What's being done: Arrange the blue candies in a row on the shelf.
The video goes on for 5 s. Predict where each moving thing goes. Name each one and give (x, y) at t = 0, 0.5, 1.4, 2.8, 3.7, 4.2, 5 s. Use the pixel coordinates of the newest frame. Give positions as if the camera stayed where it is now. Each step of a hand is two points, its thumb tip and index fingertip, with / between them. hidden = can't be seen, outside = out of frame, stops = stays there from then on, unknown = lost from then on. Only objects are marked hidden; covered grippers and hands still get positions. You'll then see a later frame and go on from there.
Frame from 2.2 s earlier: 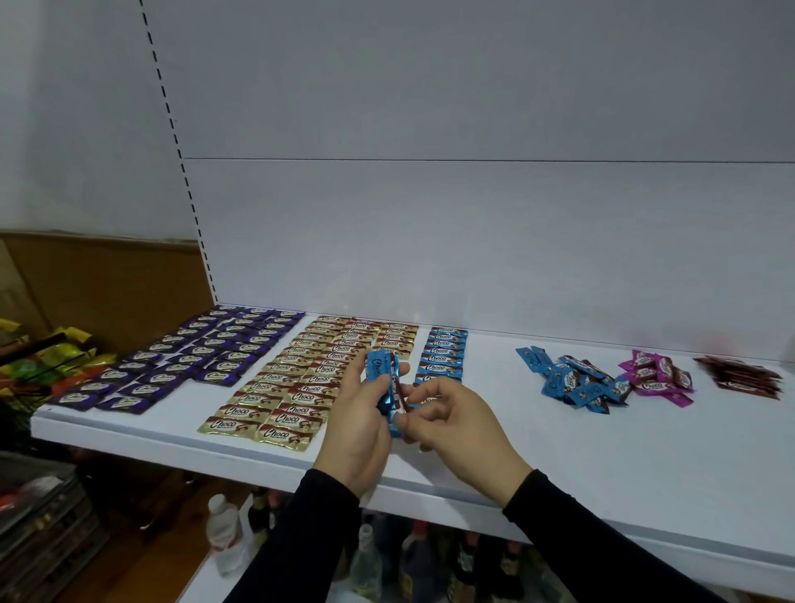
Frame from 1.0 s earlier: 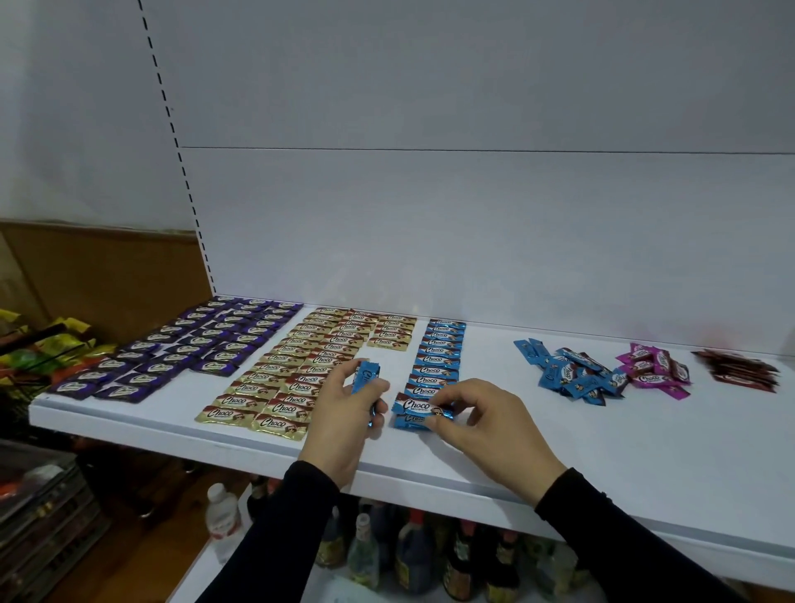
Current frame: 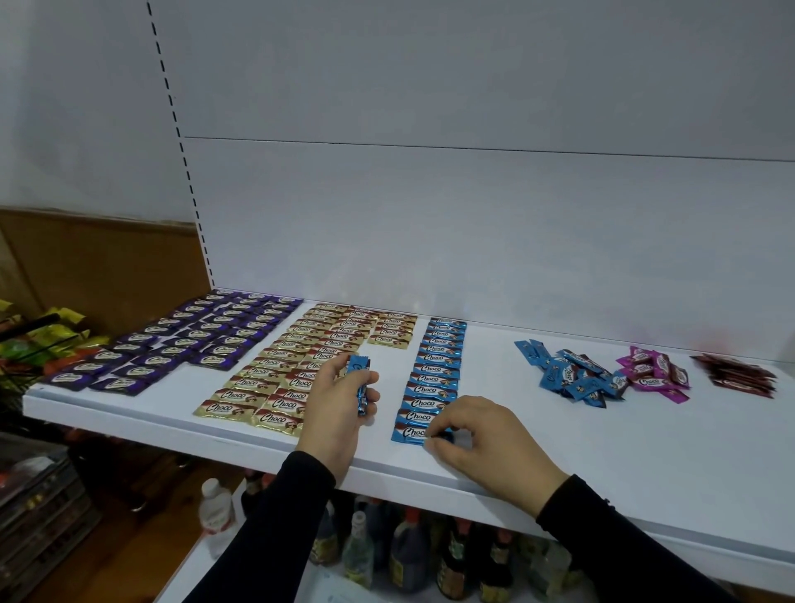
blue Choco candy: hidden hidden (422, 392) (426, 401) (415, 449) (413, 449) (414, 457)
blue Choco candy: (359, 375) (365, 375) (383, 385) (396, 388) (367, 384) (367, 384) (436, 358)
left hand: (366, 368)/(356, 347) (366, 372)/(364, 347) (397, 392)/(394, 364) (412, 387)/(409, 367) (367, 365)/(370, 353) (368, 366)/(372, 352) (448, 335)/(450, 331)
right hand: (423, 436)/(425, 429) (429, 424)/(430, 418) (441, 397)/(440, 380) (433, 411)/(438, 400) (421, 459)/(425, 443) (421, 458)/(423, 447) (467, 343)/(464, 335)

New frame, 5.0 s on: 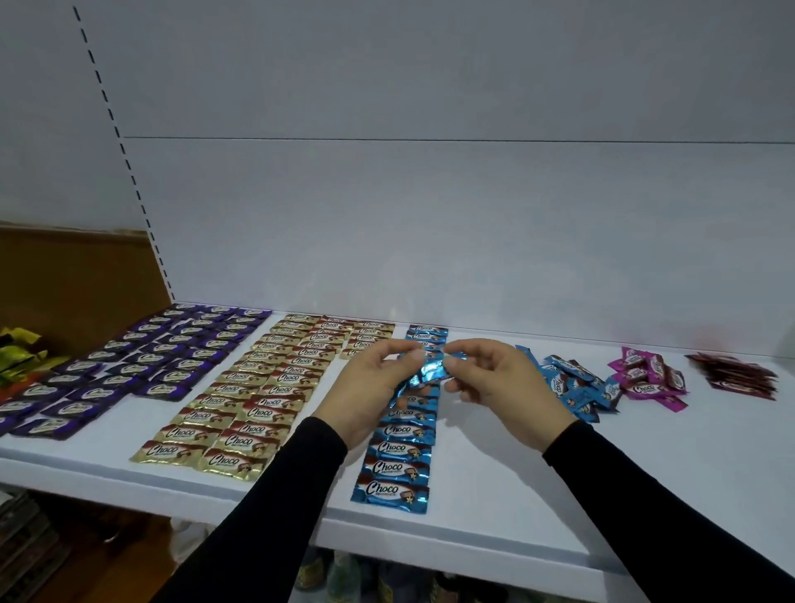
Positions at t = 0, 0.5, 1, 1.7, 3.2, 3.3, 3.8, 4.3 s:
blue Choco candy: (435, 364) (462, 345) (466, 338) (468, 335) hidden hidden hidden hidden
blue Choco candy: (410, 378) (422, 327) (405, 342) (390, 336) (432, 333) (429, 332) (437, 330) (443, 327)
left hand: (422, 352)/(426, 346) (441, 331)/(432, 308) (414, 322)/(415, 308) (389, 319)/(392, 304) (428, 344)/(430, 324) (429, 343)/(430, 325) (424, 335)/(426, 319) (433, 338)/(434, 328)
right hand: (444, 360)/(441, 351) (462, 351)/(462, 338) (468, 345)/(466, 334) (476, 334)/(474, 332) (444, 311)/(440, 317) (440, 319)/(436, 325) (457, 336)/(449, 318) (447, 326)/(444, 315)

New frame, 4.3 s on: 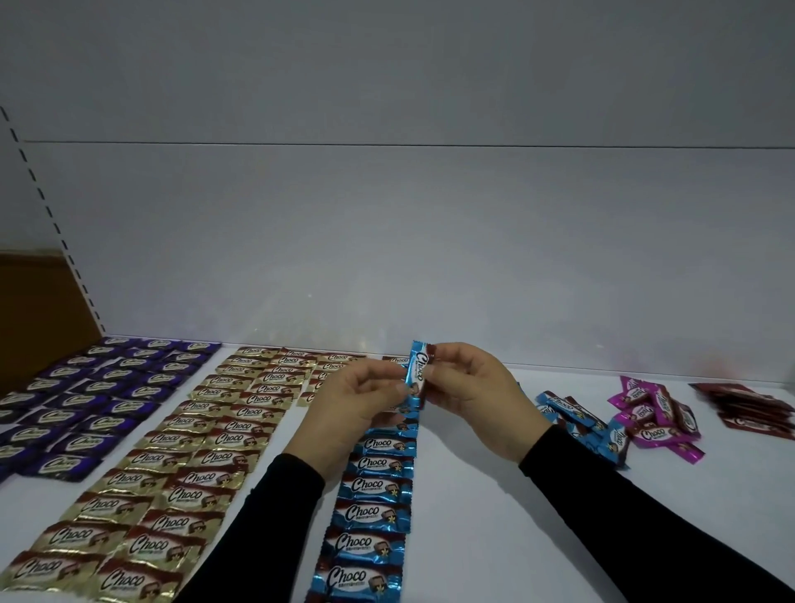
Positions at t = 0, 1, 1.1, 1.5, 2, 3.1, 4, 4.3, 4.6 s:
blue Choco candy: (417, 372) (450, 378) (450, 379) (445, 379) (442, 377) hidden (445, 377) stops
bunch of blue Choco candies: (571, 420) (571, 420) (571, 420) (571, 420) (571, 420) (571, 420) (592, 472) (574, 466) (589, 480)
left hand: (405, 386)/(407, 372) (394, 384)/(379, 360) (399, 391)/(378, 359) (404, 409)/(381, 374) (408, 418)/(385, 381) (543, 417)/(513, 367) (605, 488)/(571, 432) (589, 470)/(511, 427) (600, 488)/(564, 471)
right hand: (422, 370)/(418, 356) (460, 379)/(460, 373) (457, 379)/(458, 375) (455, 378)/(454, 376) (454, 374)/(451, 373) (599, 407)/(590, 390) (616, 450)/(606, 457) (602, 461)/(593, 467) (605, 470)/(563, 461)

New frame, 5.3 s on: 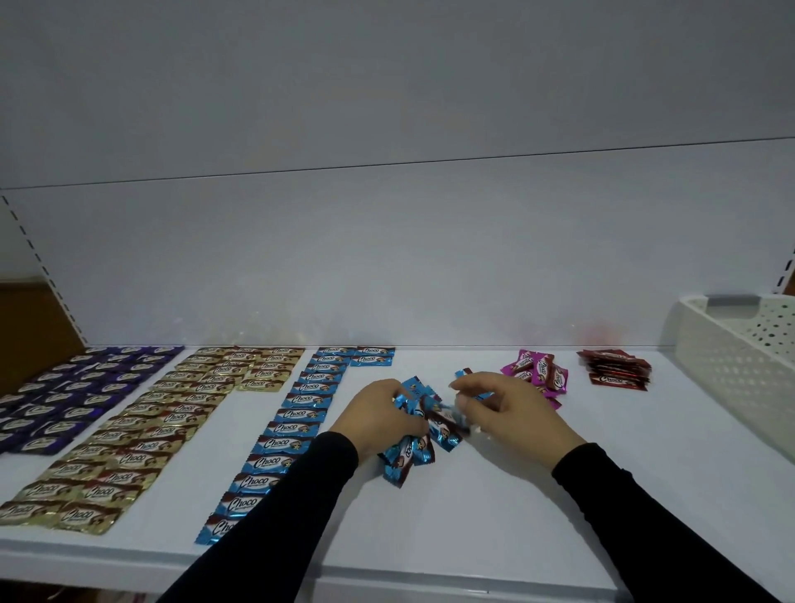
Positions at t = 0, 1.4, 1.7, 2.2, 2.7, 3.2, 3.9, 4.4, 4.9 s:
bunch of blue Choco candies: (414, 426) (354, 391) (302, 359) (282, 357) (287, 362) (299, 367) (295, 360) (282, 360) (280, 359)
blue Choco candy: (452, 416) (433, 401) (408, 381) (362, 371) stops
blue Choco candy: hidden hidden hidden hidden hidden hidden (312, 370) (362, 376) (360, 379)
left hand: (429, 421)/(417, 406) (351, 364)/(342, 367) (290, 339)/(291, 342) (268, 336)/(269, 336) (273, 339)/(273, 340) (287, 344)/(287, 344) (280, 342)/(280, 340) (268, 337)/(265, 335) (268, 337)/(261, 336)
right hand: (456, 398)/(448, 385) (432, 409)/(425, 372) (419, 381)/(422, 376) (373, 361)/(376, 363) (370, 371)/(368, 375) (371, 363)/(369, 368) (312, 373)/(321, 361) (372, 370)/(371, 372) (364, 373)/(365, 372)

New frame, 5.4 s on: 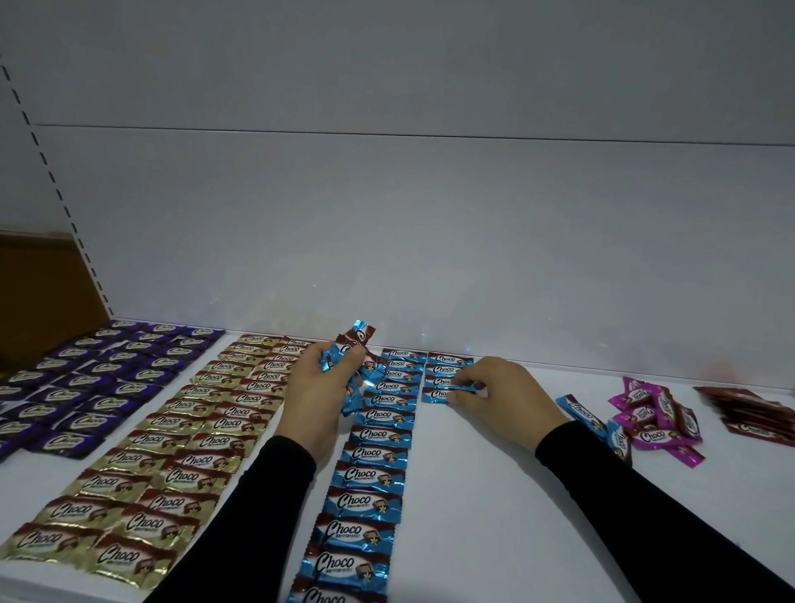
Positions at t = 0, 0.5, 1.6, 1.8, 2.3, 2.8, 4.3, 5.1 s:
bunch of blue Choco candies: (354, 364) (378, 374) (359, 369) (359, 370) (362, 368) (382, 385) (350, 376) (383, 423)
blue Choco candy: hidden (400, 369) (441, 419) (440, 415) (437, 410) hidden (444, 419) (444, 419)
blue Choco candy: hidden hidden hidden hidden hidden (405, 366) (440, 427) (443, 429)
blue Choco candy: hidden hidden hidden hidden hidden hidden (365, 342) (432, 383)
left hand: (358, 341)/(345, 334) (392, 355)/(388, 351) (363, 345)/(361, 343) (362, 344)/(361, 343) (368, 344)/(362, 341) (401, 362)/(402, 361) (360, 345)/(362, 341) (420, 390)/(430, 381)
right hand: (448, 386)/(448, 380) (399, 374)/(403, 366) (449, 409)/(448, 417) (448, 406)/(450, 418) (446, 402)/(450, 414) (411, 378)/(419, 372) (444, 420)/(437, 418) (429, 395)/(433, 380)

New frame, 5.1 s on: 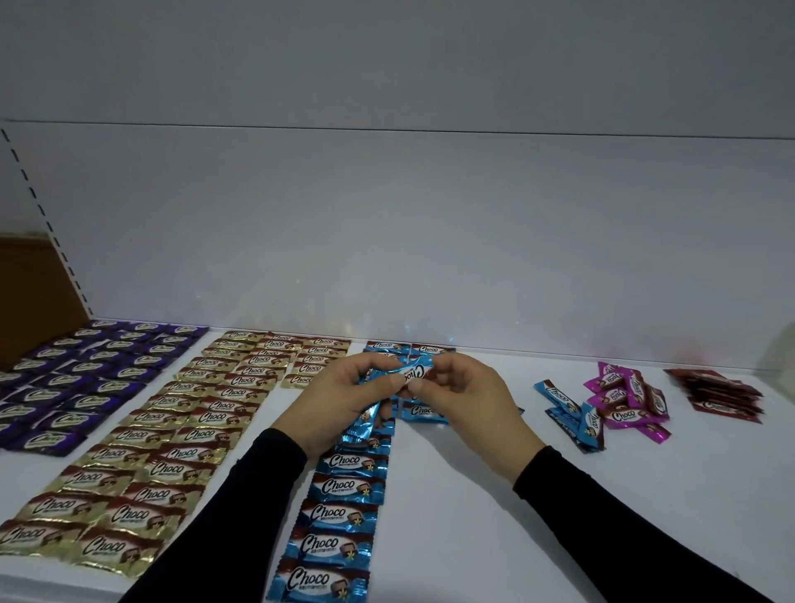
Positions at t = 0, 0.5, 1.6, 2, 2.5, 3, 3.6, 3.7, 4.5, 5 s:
bunch of blue Choco candies: (366, 410) (339, 393) (343, 387) (350, 388) (359, 402) (333, 382) (326, 394) (326, 394) (350, 380) (363, 388)
blue Choco candy: (414, 370) (449, 396) (417, 432) stops
blue Choco candy: hidden hidden hidden hidden (389, 370) (443, 382) (422, 458) (420, 455) stops
left hand: (402, 378)/(412, 369) (347, 339)/(352, 344) (356, 365)/(353, 340) (352, 367)/(359, 339) (393, 371)/(396, 350) (356, 349)/(363, 351) (340, 352)/(344, 353) (340, 355)/(342, 353) (358, 366)/(366, 349) (389, 363)/(389, 364)
right hand: (411, 383)/(415, 369) (450, 396)/(445, 373) (428, 425)/(421, 426) (428, 423)/(422, 425) (422, 374)/(420, 373) (447, 384)/(434, 384) (431, 453)/(427, 456) (430, 450)/(426, 456) (422, 424)/(420, 420) (381, 386)/(396, 374)

